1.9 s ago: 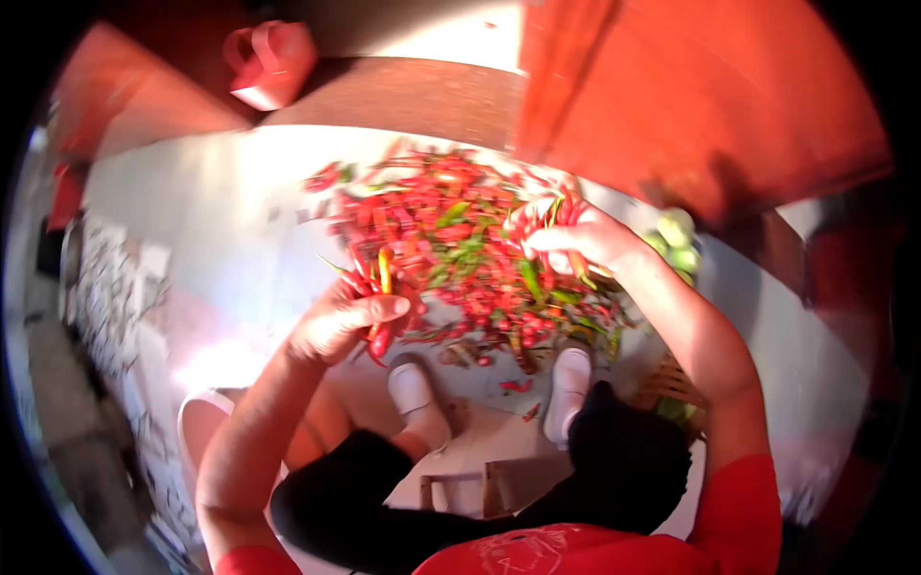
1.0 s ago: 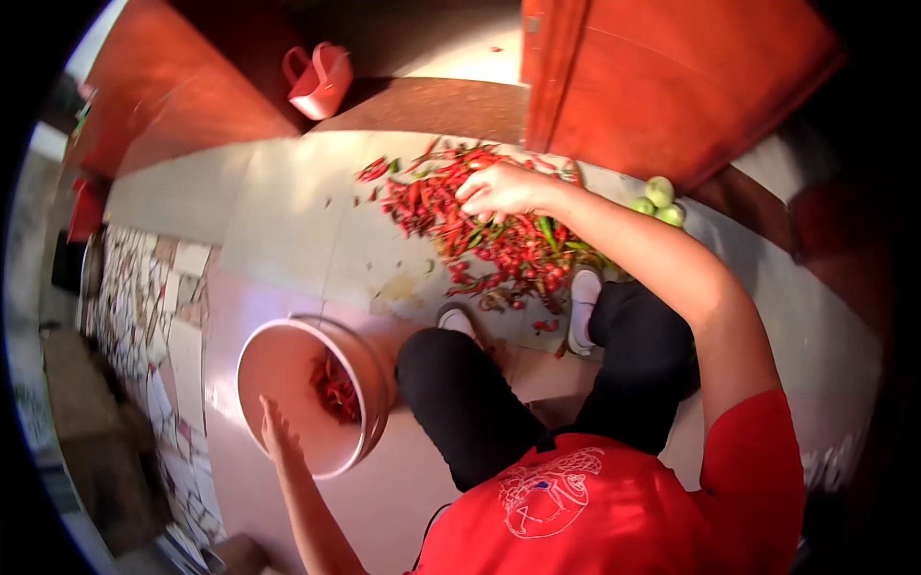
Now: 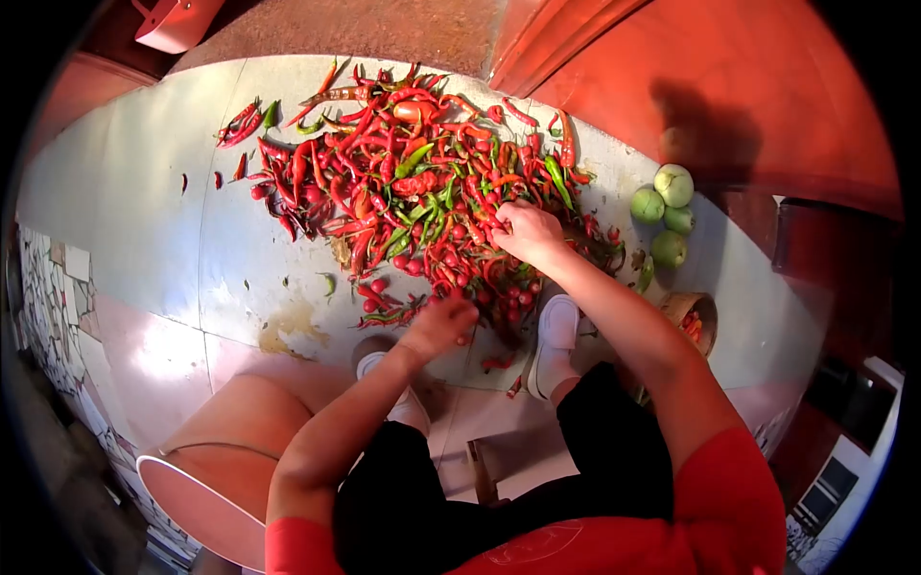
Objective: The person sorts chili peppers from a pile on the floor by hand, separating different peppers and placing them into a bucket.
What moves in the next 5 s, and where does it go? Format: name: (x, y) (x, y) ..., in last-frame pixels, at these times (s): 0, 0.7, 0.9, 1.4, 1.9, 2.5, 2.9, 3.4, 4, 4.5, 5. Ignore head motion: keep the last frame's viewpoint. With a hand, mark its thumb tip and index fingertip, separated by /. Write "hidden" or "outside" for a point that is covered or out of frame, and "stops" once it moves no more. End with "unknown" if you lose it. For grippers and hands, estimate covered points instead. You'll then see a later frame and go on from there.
bunch of red chilies: hidden (475, 325) (475, 319) (425, 292) (397, 280) (363, 273) (372, 275) (406, 284) (416, 298) (420, 310) (417, 314)
shriveled orange-red chili: hidden hidden hidden hidden (481, 227) (476, 337) (473, 385) (462, 404) stops
left hand: (477, 314)/(473, 313) (473, 321)/(484, 291) (476, 327)/(480, 316) (432, 285)/(436, 293) (409, 270)/(412, 280) (383, 265)/(382, 262) (393, 269)/(388, 269) (422, 278)/(419, 285) (423, 285)/(427, 280) (425, 291)/(435, 287) (414, 290)/(431, 277)
right hand: (497, 231)/(503, 219) (487, 192)/(490, 181) (497, 199)/(507, 181) (462, 256)/(469, 245) (491, 226)/(480, 227) (474, 346)/(473, 338) (485, 371)/(489, 362) (487, 238)/(502, 205) (517, 224)/(502, 228) (434, 317)/(432, 311) (489, 229)/(459, 209)

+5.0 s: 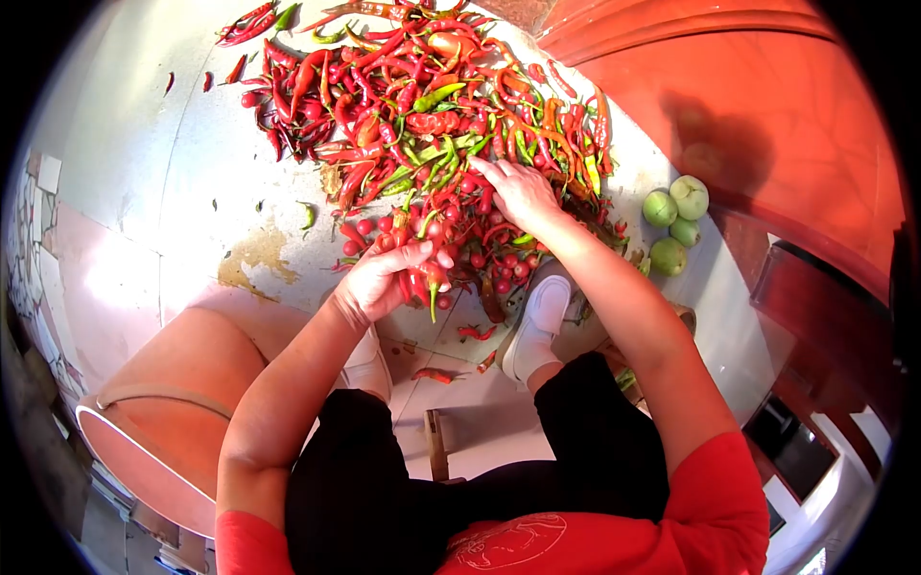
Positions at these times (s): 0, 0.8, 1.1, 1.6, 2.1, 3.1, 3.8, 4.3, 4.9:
bunch of red chilies: (417, 270) (418, 253) (418, 251) (423, 249) (406, 249) stops
bunch of slender orange-red chilies: hidden hidden hidden (559, 118) (569, 117) (525, 107) (497, 128) (554, 108) (528, 120)
left hand: (420, 241)/(441, 230) (438, 244)/(442, 228) (432, 240)/(429, 231) (438, 250)/(436, 235) (417, 251)/(418, 230) (420, 251)/(416, 241) (419, 242)/(414, 237) stops
right hand: (504, 190)/(478, 161) (433, 255)/(444, 252) (519, 155)/(517, 142) (560, 144)/(558, 126) (571, 134)/(571, 125) (516, 112)/(533, 115) (497, 138)/(509, 127) (533, 123)/(534, 124) (519, 137)/(528, 136)

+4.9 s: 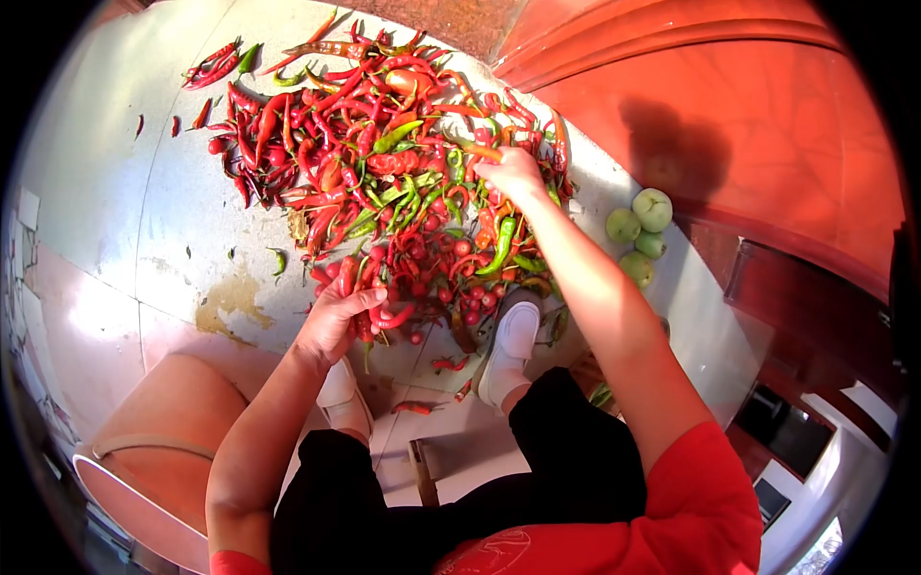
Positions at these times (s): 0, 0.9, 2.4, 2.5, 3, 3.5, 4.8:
bunch of red chilies: (370, 295) (368, 296) outside (187, 567) hidden hidden hidden
bunch of slender orange-red chilies: (486, 152) (482, 147) outside hidden hidden hidden hidden
left hand: (381, 291)/(376, 284) (383, 295)/(378, 288) outside outside/(170, 555) (218, 508)/(199, 434) (526, 276)/(525, 238) (521, 286)/(523, 277)
right hand: (478, 170)/(487, 169) (465, 154)/(477, 164) outside unknown

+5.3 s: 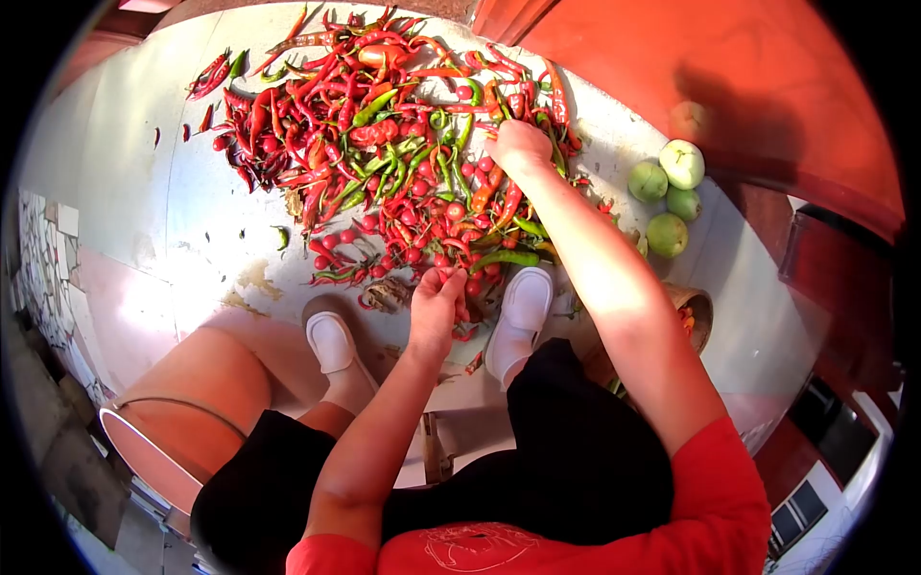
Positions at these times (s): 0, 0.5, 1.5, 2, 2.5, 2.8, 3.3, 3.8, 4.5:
bunch of red and orange chilies: (452, 285) (461, 286) (449, 244) (442, 280) (441, 246) (428, 248) (408, 252) (429, 256) (471, 264)
plump orange chili: (485, 193) (485, 193) (485, 193) (485, 193) (438, 226) (418, 239) (401, 247) (421, 251) (466, 257)
left hand: (462, 272)/(458, 278) (469, 268)/(466, 276) (414, 215)/(463, 209) (403, 232)/(452, 238) (403, 202)/(450, 189) (381, 218)/(423, 206) (366, 225)/(403, 215) (387, 227)/(426, 218) (437, 233)/(472, 232)
right hand: (486, 145)/(503, 142) (475, 177)/(488, 168) (454, 259)/(454, 214) (491, 138)/(490, 123) (451, 223)/(442, 207) (471, 119)/(469, 100) (512, 66)/(514, 51) (531, 56)/(541, 45) (541, 128)/(547, 123)

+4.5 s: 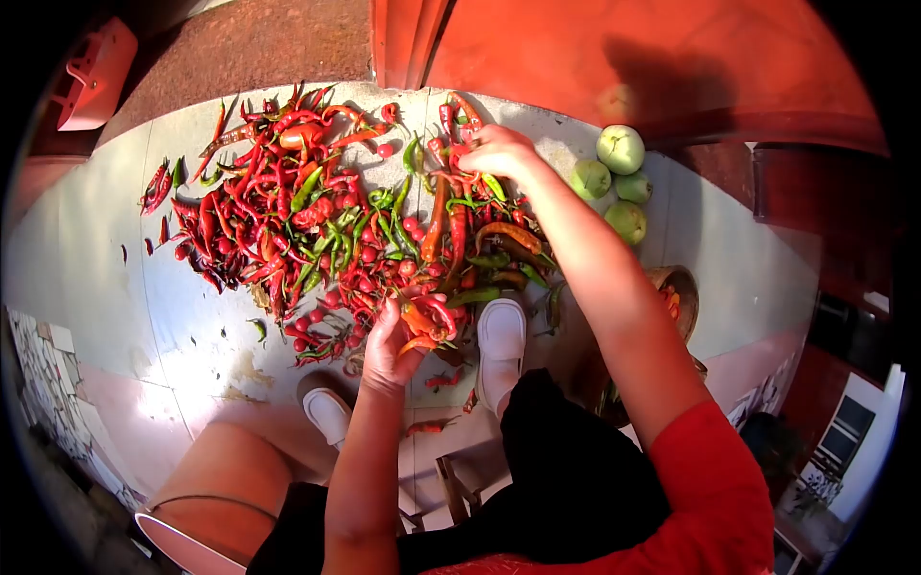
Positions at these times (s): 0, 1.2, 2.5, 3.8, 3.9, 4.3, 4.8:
bunch of red and orange chilies: (424, 321) (417, 314) (399, 317) (354, 333) (363, 335) (418, 341) (405, 345)
plump orange chili: (416, 316) (413, 306) (393, 308) (344, 328) (356, 330) (412, 333) (397, 337)
left hand: (384, 301)/(419, 289) (370, 286)/(414, 276) (353, 288)/(397, 278) (306, 311)/(337, 294) (317, 312)/(353, 300) (381, 308)/(424, 306) (366, 314)/(408, 310)
right hand: (463, 164)/(470, 156) (468, 174)/(469, 158) (485, 180)/(476, 176) (441, 377)/(432, 365) (448, 277)/(445, 268) (477, 164)/(486, 154) (475, 138)/(466, 135)

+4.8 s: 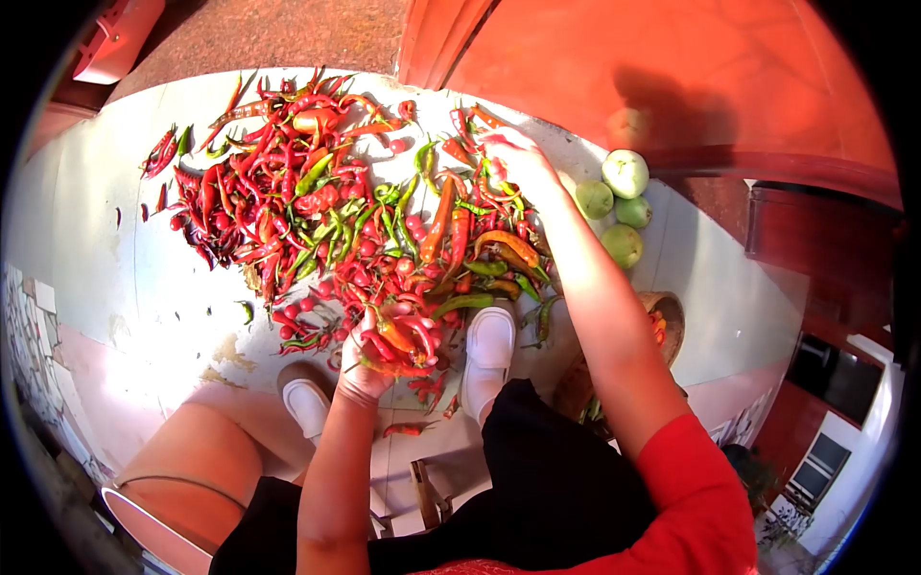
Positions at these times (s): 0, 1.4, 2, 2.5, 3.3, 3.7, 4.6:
bunch of red and orange chilies: (399, 342) (391, 326) (349, 353) outside hidden hidden hidden
long red chili: (459, 237) (459, 237) (459, 237) (459, 237) (459, 237) (459, 237) (493, 282)
left hand: (363, 307)/(405, 308) (357, 291)/(405, 272) (309, 295)/(375, 314) outside (215, 339)/(206, 332) (224, 323)/(218, 321) (378, 258)/(400, 245)
right hand: (490, 145)/(481, 141) (417, 333)/(392, 297) (505, 200)/(504, 188) (499, 199)/(488, 187) (516, 213)/(508, 207) (463, 222)/(476, 215) (471, 274)/(463, 245)

